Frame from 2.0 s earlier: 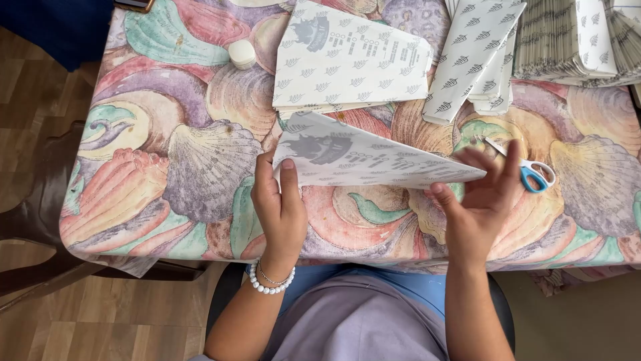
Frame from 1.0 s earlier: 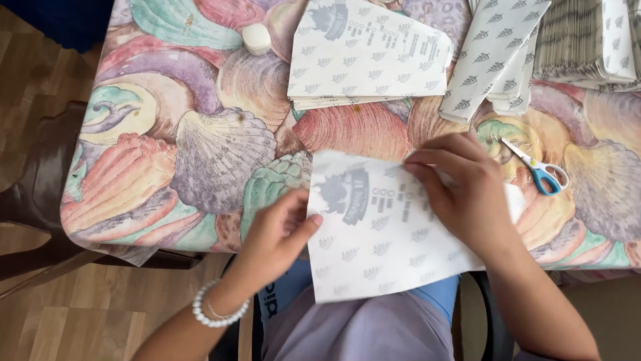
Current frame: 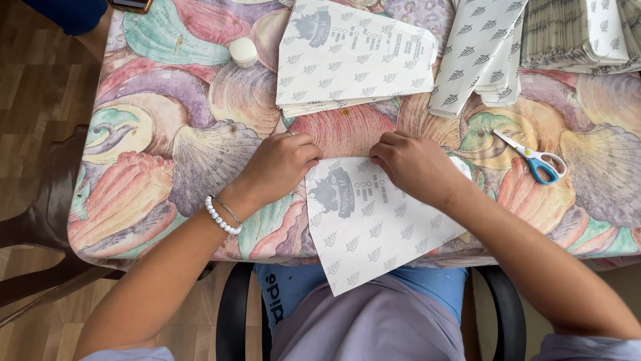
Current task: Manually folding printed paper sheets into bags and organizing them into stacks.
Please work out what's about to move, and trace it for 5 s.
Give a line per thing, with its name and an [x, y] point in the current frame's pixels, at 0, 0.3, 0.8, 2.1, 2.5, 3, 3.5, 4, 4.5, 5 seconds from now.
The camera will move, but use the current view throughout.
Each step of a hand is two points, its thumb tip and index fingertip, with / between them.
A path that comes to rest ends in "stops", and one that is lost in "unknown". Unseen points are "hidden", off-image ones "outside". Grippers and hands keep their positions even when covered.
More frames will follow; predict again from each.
left hand: [316, 161]/[319, 161] [312, 161]/[317, 161] [313, 165]/[321, 168] [325, 184]/[346, 164] [325, 187]/[347, 161] [327, 189]/[355, 155] [322, 190]/[353, 158] [322, 188]/[354, 160] [363, 185]/[386, 160] [366, 189]/[378, 163]
right hand: [375, 159]/[377, 162] [378, 164]/[377, 164] [374, 173]/[370, 169] [377, 169]/[363, 169] [433, 162]/[422, 159] [449, 169]/[400, 159] [444, 168]/[397, 164] [441, 164]/[383, 157] [428, 175]/[395, 166] [435, 171]/[436, 171]

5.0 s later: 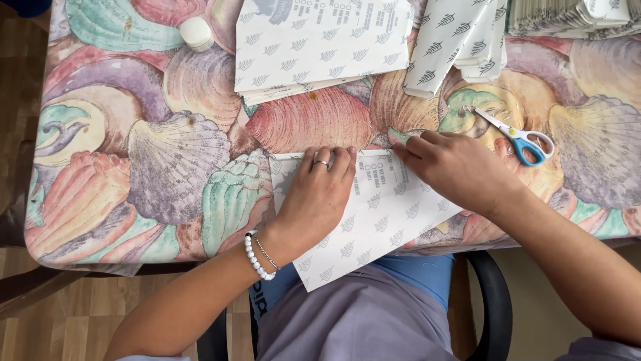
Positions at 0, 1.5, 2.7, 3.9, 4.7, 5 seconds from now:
leaf-printed paper sheet: [366, 209] [365, 208] [363, 205] [406, 176] [385, 193] [381, 176]
left hand: [338, 181]/[350, 153] [360, 179]/[379, 148] [382, 167]/[375, 131] [341, 188]/[343, 180] [310, 162]/[319, 162] [296, 171]/[314, 155]
right hand: [411, 160]/[413, 159] [439, 170]/[419, 149] [506, 156]/[491, 117] [420, 187]/[507, 108] [366, 170]/[333, 108] [349, 264]/[344, 229]

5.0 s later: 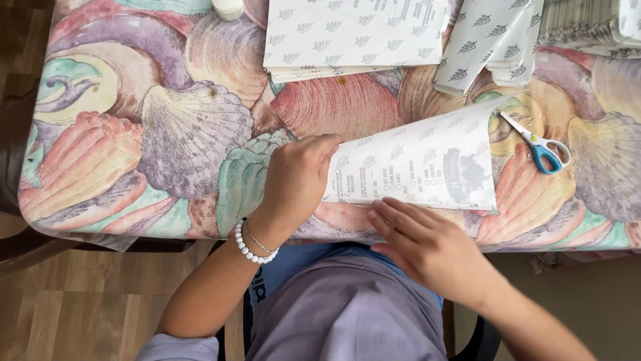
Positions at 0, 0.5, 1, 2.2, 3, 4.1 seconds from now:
leaf-printed paper sheet: [413, 165] [421, 176] [427, 177] stops
left hand: [322, 153]/[343, 138] [343, 197]/[351, 189] [344, 199]/[348, 198] [339, 198]/[353, 188] [343, 195]/[351, 187] [339, 204]/[380, 185]
right hand: [371, 251]/[370, 216] [367, 246]/[369, 215] [389, 201]/[384, 195] [437, 205]/[418, 201] [441, 205]/[422, 198] [451, 210]/[445, 200]

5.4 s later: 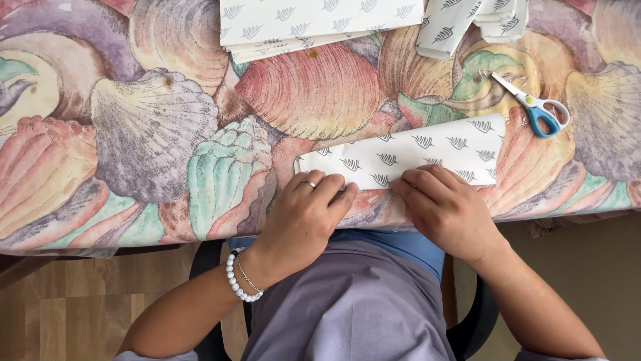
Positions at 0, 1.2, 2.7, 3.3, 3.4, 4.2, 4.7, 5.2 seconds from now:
left hand: [341, 197]/[354, 192] [338, 188]/[345, 189] [342, 193]/[350, 190] [337, 191]/[349, 147] [334, 196]/[353, 154] [348, 195]/[354, 191] [346, 195]/[348, 191] [348, 191]/[355, 182]
right hand: [405, 188]/[401, 189] [413, 146]/[402, 128] [453, 185]/[448, 177] [441, 134]/[436, 123] [471, 127]/[467, 131] [446, 184]/[443, 185] [443, 185]/[436, 180] [449, 135]/[439, 116]

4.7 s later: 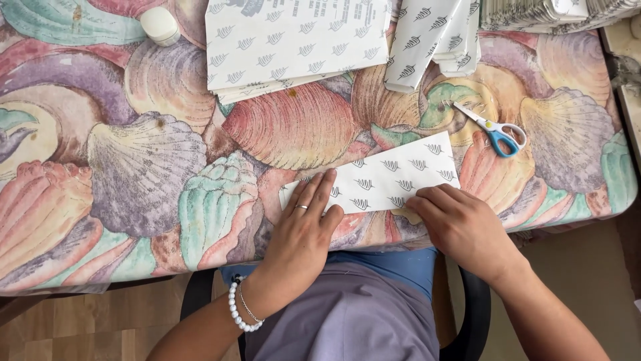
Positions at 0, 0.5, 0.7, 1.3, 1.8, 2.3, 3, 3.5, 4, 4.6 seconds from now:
leaf-printed paper sheet: [376, 182] [377, 182] [386, 181] [393, 173] outside outside outside stops
leaf-printed paper sheet: [295, 34] [295, 34] [295, 34] [295, 34] [295, 34] [295, 34] [295, 34] [300, 20] [298, 16] [302, 20]
folded leaf-printed paper bag: [421, 32] [421, 32] [421, 32] [421, 32] [444, 26] [473, 19] stops
left hand: [330, 221]/[332, 217] [331, 218]/[338, 209] [346, 202]/[345, 186] [352, 180]/[359, 156] [431, 8]/outside outside [219, 10]/outside [258, 83]/[245, 66] [250, 65]/[259, 69] [252, 79]/[247, 80]
right hand: [418, 208]/[412, 203] [420, 162]/[412, 144] [456, 155]/[452, 142] outside [483, 12]/outside [471, 25]/outside [315, 79]/[306, 66] [324, 45]/[323, 38] [295, 67]/[289, 56] [315, 46]/[309, 10]

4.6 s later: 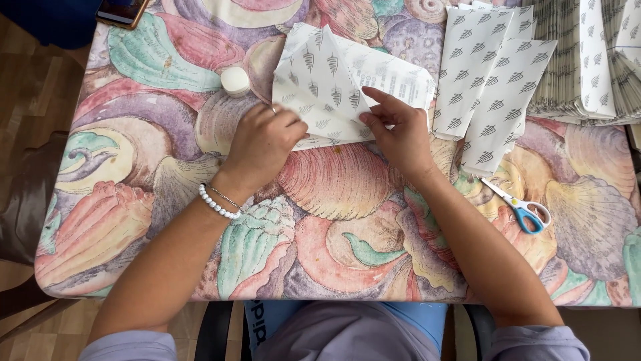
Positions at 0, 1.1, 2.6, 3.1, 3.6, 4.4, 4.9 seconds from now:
leaf-printed paper sheet: [353, 85] [344, 89] [351, 85] [355, 222] [371, 229] [362, 207] [359, 208]
left hand: [305, 135]/[301, 135] [300, 117]/[297, 121] [308, 131]/[308, 118] [310, 212]/[310, 187] [302, 243]/[308, 234] [282, 235]/[281, 217] [271, 229]/[278, 218]
right hand: [366, 116]/[365, 89] [347, 131]/[344, 106] [364, 116]/[368, 85] [354, 285]/[342, 278] [415, 247]/[529, 197] [429, 230]/[501, 197] [428, 231]/[491, 201]

